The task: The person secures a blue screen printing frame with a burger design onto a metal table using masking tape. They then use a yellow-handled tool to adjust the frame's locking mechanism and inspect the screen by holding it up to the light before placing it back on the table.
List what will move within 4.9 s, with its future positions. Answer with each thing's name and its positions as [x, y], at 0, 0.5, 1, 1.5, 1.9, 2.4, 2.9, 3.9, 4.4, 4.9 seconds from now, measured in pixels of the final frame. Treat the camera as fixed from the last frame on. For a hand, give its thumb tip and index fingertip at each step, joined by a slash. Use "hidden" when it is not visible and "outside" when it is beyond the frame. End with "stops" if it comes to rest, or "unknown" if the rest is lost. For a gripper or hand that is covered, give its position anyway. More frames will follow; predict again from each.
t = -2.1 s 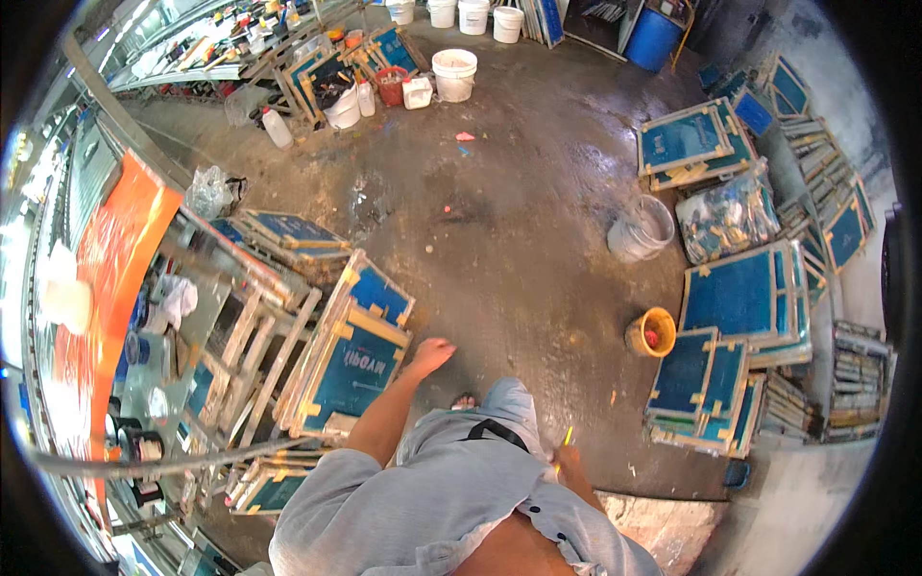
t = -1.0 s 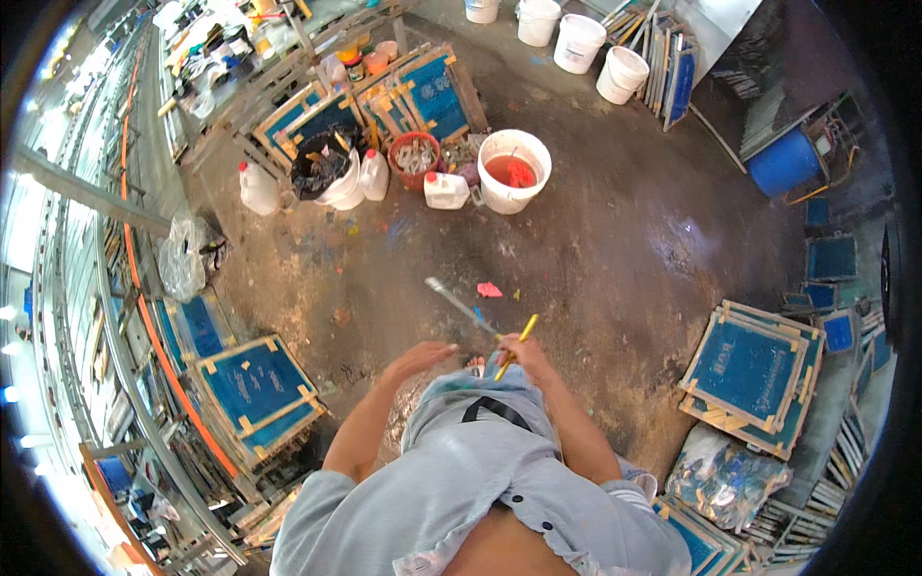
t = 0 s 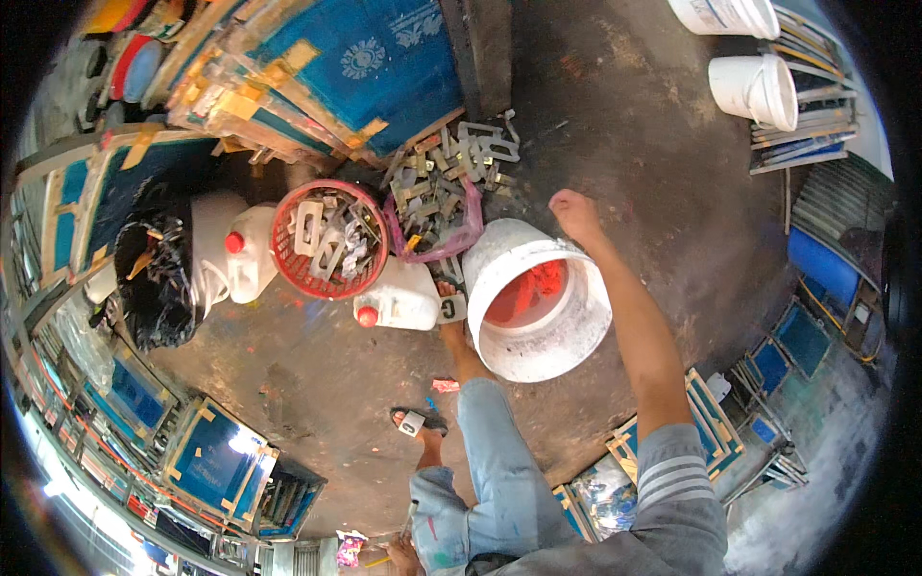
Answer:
yellow-handled T socket wrench: [386, 556] [415, 530] [412, 521] [422, 510] [421, 508] [420, 504] [413, 501] [376, 557] outside outside
small metal clamp bracket: [500, 183] [500, 183] [500, 183] [500, 183] [491, 183] [496, 182] [464, 245] outside outside outside
left hand: [407, 534]/[407, 530] [424, 517]/[421, 511] [427, 516]/[426, 510] [436, 511]/[438, 508] [436, 507]/[442, 507] [433, 509]/[439, 513] [419, 507]/[424, 509] [389, 560]/[390, 555] outside outside
right hand: [556, 202]/[555, 202] [504, 191]/[511, 181] [511, 164]/[509, 156] [494, 177]/[499, 161] [492, 190]/[493, 179] [496, 179]/[500, 176] [481, 246]/[479, 238] [351, 567]/[352, 563] outside outside

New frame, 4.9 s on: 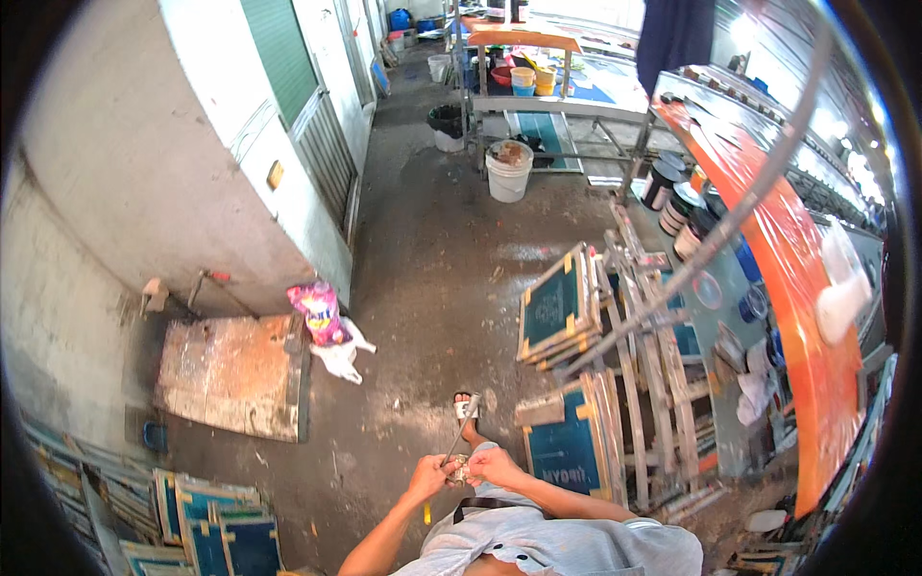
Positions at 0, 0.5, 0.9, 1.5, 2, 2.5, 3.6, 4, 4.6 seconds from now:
yellow-handled T socket wrench: [442, 464] [346, 282] [361, 172] [374, 106] [404, 68] [434, 47] [545, 27] [571, 35] [590, 42]
small metal clamp bracket: [455, 469] [362, 277] [368, 163] [378, 96] [400, 59] [445, 38] [543, 26] [571, 33] [594, 40]
left hand: [457, 460]/[458, 462] [355, 303]/[358, 306] [365, 188]/[365, 193] [374, 116]/[374, 120] [402, 76]/[402, 78] [433, 53]/[433, 55] [548, 34]/[549, 36] [571, 35]/[572, 38] [570, 45]/[569, 43]
right hand: [464, 465]/[465, 469] [435, 258]/[446, 274] [450, 218]/[457, 244] [391, 99]/[392, 105] [403, 75]/[405, 78] [446, 52]/[444, 54] [545, 39]/[543, 41] [574, 44]/[572, 45] [595, 49]/[596, 50]

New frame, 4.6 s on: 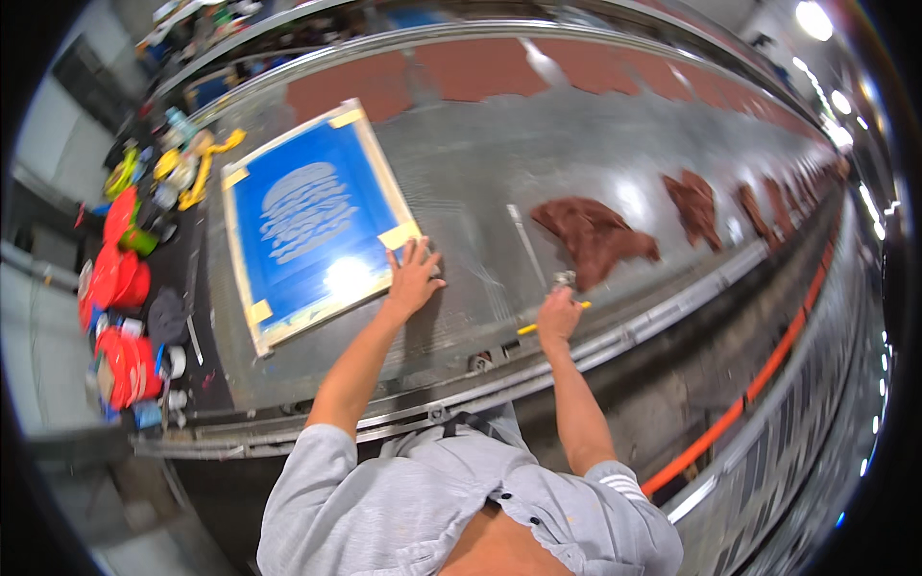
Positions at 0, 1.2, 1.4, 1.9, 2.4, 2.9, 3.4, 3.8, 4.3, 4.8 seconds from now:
yellow-handled T socket wrench: [539, 274] [570, 279] stops
small metal clamp bracket: [563, 281] [591, 287] [557, 291] [534, 274] [576, 265] [559, 335] [544, 336] [530, 339] [528, 348] [496, 377]
blue screen printing frame with burger design: [313, 219] [225, 210] [261, 285] [349, 306] [388, 315] [402, 305] [402, 304] [400, 304] [402, 305] [393, 308]
left hand: [442, 285]/[436, 257] [135, 274]/[111, 259] [142, 442]/[121, 416] [301, 454]/[293, 419] [394, 441]/[398, 423] [376, 428]/[377, 414] [377, 427]/[378, 414] [377, 429]/[378, 416] [377, 429]/[378, 416] [375, 417]/[368, 412]
right hand: [554, 290]/[557, 297] [584, 294]/[580, 294] [546, 301]/[541, 298] [538, 280]/[528, 280] [567, 283]/[561, 278] [548, 336]/[552, 349] [534, 331]/[537, 351] [530, 333]/[536, 355] [525, 338]/[529, 359] [534, 292]/[553, 277]

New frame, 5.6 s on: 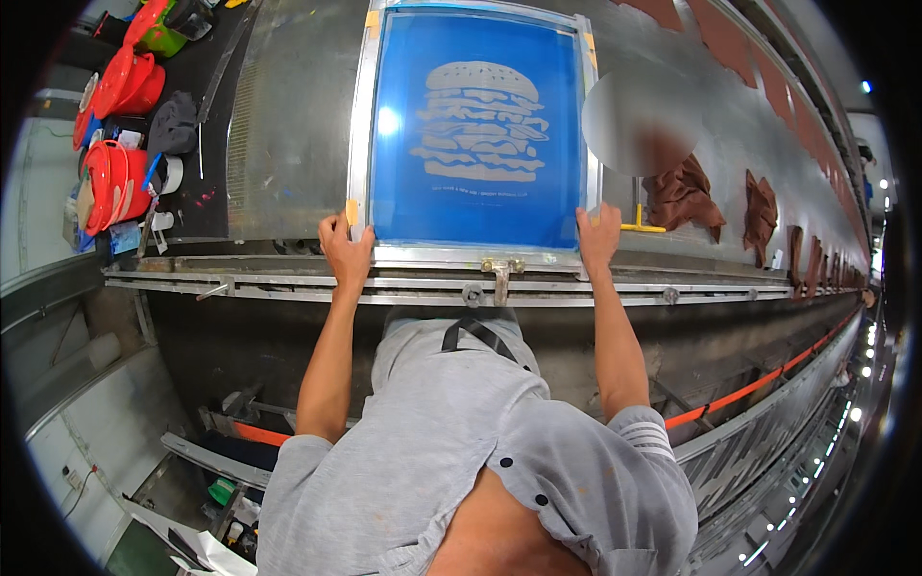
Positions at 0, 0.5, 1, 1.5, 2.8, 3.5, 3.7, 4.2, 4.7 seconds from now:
yellow-handled T socket wrench: [637, 204] [637, 204] [635, 196] [660, 196] [631, 277] [617, 283] [621, 283] [653, 274] [656, 246]
left hand: [367, 227]/[348, 209] [363, 236]/[345, 215] [440, 259]/[441, 233] [480, 274]/[489, 261] [471, 221]/[455, 180] unknown
right hand: [581, 210]/[600, 204] [579, 216]/[599, 207] [625, 200]/[639, 191] [658, 215]/[653, 207] [659, 268]/[654, 273] [650, 272]/[646, 276] [657, 269]/[653, 275] [700, 273]/[691, 274] [694, 252]/[685, 255]

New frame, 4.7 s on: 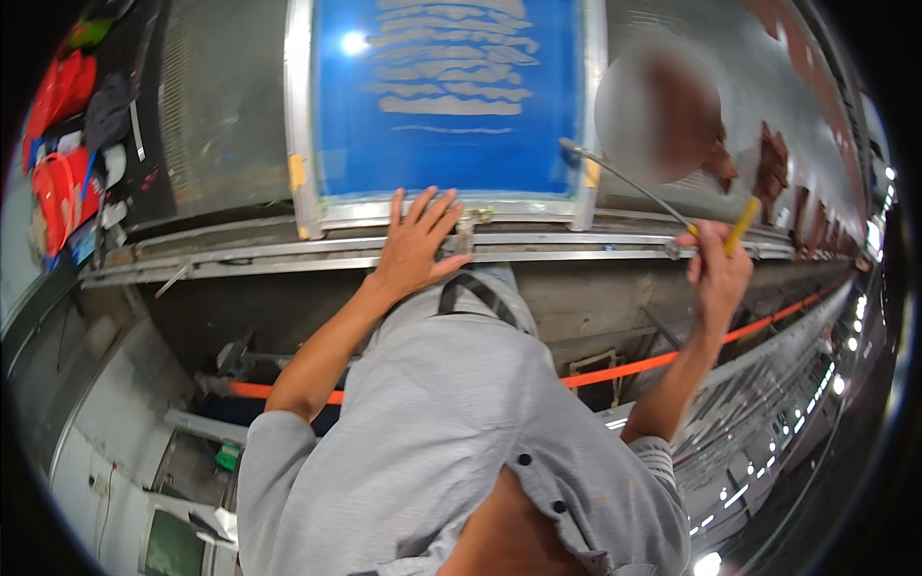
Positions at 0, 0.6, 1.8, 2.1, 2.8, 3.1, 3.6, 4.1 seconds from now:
yellow-handled T socket wrench: [663, 203] [655, 192] [612, 270] [568, 269] [553, 291] [550, 292] [539, 260] [548, 264]
right hand: [710, 225]/[698, 225] [697, 207]/[687, 208] [649, 278]/[637, 272] [590, 280]/[601, 278] [581, 265]/[571, 277] [544, 295]/[564, 263] [554, 285]/[567, 277] [587, 261]/[590, 230]

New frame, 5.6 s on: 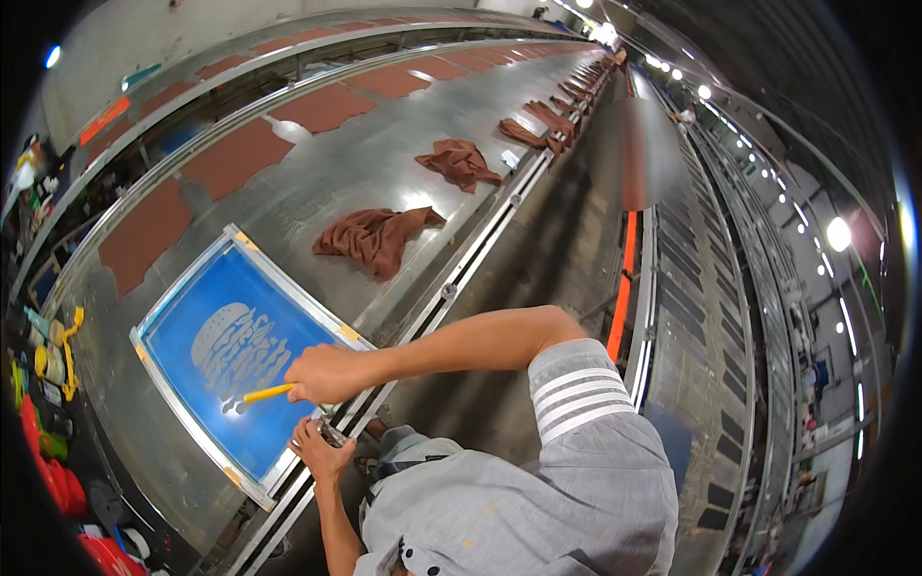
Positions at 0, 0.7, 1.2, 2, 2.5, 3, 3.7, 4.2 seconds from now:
yellow-handled T socket wrench: [300, 392] [307, 397] [302, 389] [307, 399] [293, 416] [291, 407] [296, 417] [296, 417]
left hand: [352, 442]/[317, 424] [346, 439]/[312, 421] [351, 436]/[316, 418] [353, 435]/[318, 417] [350, 439]/[316, 422] [322, 433]/[305, 423] stops
right hand: [292, 400]/[308, 391] [305, 398]/[297, 375] [289, 392]/[301, 385] [300, 401]/[284, 380] [298, 408]/[299, 389] [301, 377]/[298, 370] [302, 403]/[298, 398] [288, 392]/[289, 400]

